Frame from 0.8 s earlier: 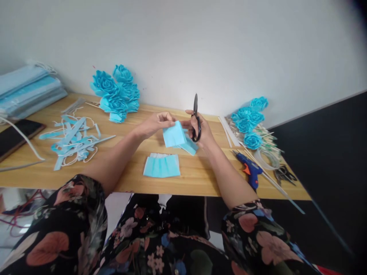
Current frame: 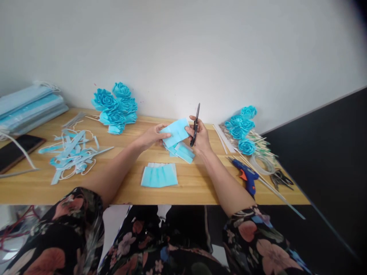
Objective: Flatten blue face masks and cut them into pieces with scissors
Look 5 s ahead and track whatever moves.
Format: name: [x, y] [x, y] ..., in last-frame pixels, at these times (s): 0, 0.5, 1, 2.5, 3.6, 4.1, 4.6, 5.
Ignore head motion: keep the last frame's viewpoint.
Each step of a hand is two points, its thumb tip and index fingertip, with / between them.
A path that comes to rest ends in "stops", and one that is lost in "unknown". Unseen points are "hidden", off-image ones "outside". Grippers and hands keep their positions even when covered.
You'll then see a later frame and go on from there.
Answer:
black scissors: [196, 126] [199, 125] [193, 128] [193, 140] [203, 144] stops
left hand: [172, 135]/[171, 131] [168, 130]/[164, 133] [160, 118]/[165, 126] [171, 130]/[171, 119] [172, 128]/[168, 129] [174, 130]/[172, 127] [172, 126]/[167, 132] [172, 127]/[169, 130]
right hand: [185, 128]/[190, 117] [189, 124]/[195, 117] [182, 130]/[185, 119] [194, 140]/[189, 132] [180, 130]/[179, 132] [178, 130]/[178, 134] [180, 128]/[178, 132] [180, 130]/[180, 137]

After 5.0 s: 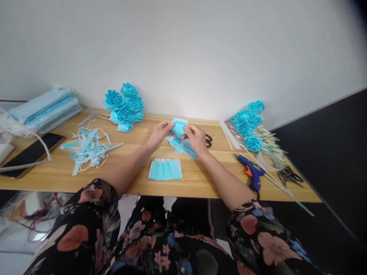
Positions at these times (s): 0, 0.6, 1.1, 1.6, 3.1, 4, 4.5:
left hand: [177, 124]/[174, 127] [176, 122]/[176, 127] [168, 119]/[166, 126] [182, 129]/[183, 129] [175, 125]/[174, 129] [177, 127]/[175, 134] [164, 119]/[164, 122]
right hand: [184, 127]/[185, 134] [183, 128]/[184, 135] [185, 127]/[188, 135] [185, 127]/[185, 133] [184, 127]/[185, 132] [183, 128]/[181, 128] [189, 123]/[190, 125]

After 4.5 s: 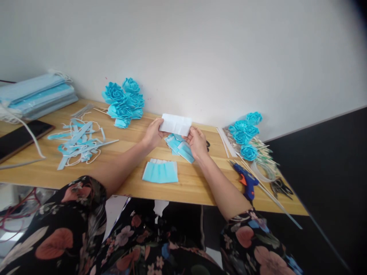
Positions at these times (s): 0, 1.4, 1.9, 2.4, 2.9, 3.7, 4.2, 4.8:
blue and white face mask piece: [175, 125] [177, 131] [180, 132] [177, 131] [173, 126] stops
right hand: [190, 126]/[190, 128] [190, 127]/[193, 137] [197, 125]/[197, 138] [192, 124]/[194, 136] [187, 118]/[190, 130] [190, 120]/[189, 132] stops

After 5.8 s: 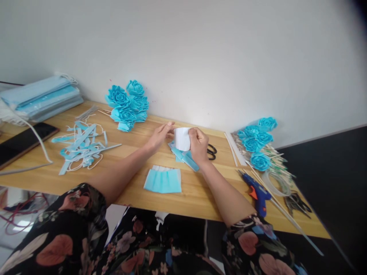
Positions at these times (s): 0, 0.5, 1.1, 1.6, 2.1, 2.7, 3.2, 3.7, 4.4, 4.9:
left hand: [171, 122]/[175, 124] [176, 127]/[177, 129] [170, 123]/[166, 132] [170, 124]/[168, 131] [173, 125]/[168, 130] [170, 125]/[164, 134] [170, 125]/[165, 134] [174, 125]/[172, 132] [169, 124]/[166, 133] [169, 124]/[166, 133]
right hand: [191, 128]/[190, 139] [199, 124]/[197, 137] [197, 128]/[197, 141] [197, 131]/[196, 143] [192, 132]/[193, 143] [195, 131]/[197, 143] [198, 130]/[198, 142] [199, 130]/[199, 142] [197, 131]/[198, 144] [195, 132]/[197, 144]

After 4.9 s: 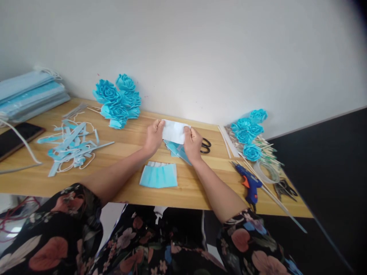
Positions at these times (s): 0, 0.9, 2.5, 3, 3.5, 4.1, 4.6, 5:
left hand: [162, 120]/[160, 129] [166, 119]/[164, 128] [164, 117]/[162, 127] [168, 119]/[166, 128] [167, 121]/[163, 132] [165, 120]/[161, 131] [168, 121]/[165, 130] [173, 127]/[170, 132]

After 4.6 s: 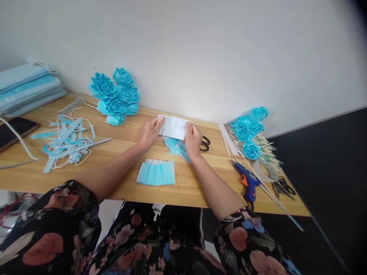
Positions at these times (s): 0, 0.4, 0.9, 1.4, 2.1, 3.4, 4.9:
left hand: [166, 117]/[163, 127] [172, 124]/[168, 129] [164, 118]/[161, 128] [166, 114]/[161, 125] [164, 115]/[161, 121] [163, 119]/[161, 111] [166, 114]/[172, 122]
right hand: [189, 122]/[188, 135] [186, 123]/[187, 136] [186, 122]/[189, 136] [187, 121]/[188, 134] [183, 123]/[184, 131] [187, 122]/[188, 118] [180, 125]/[180, 126]

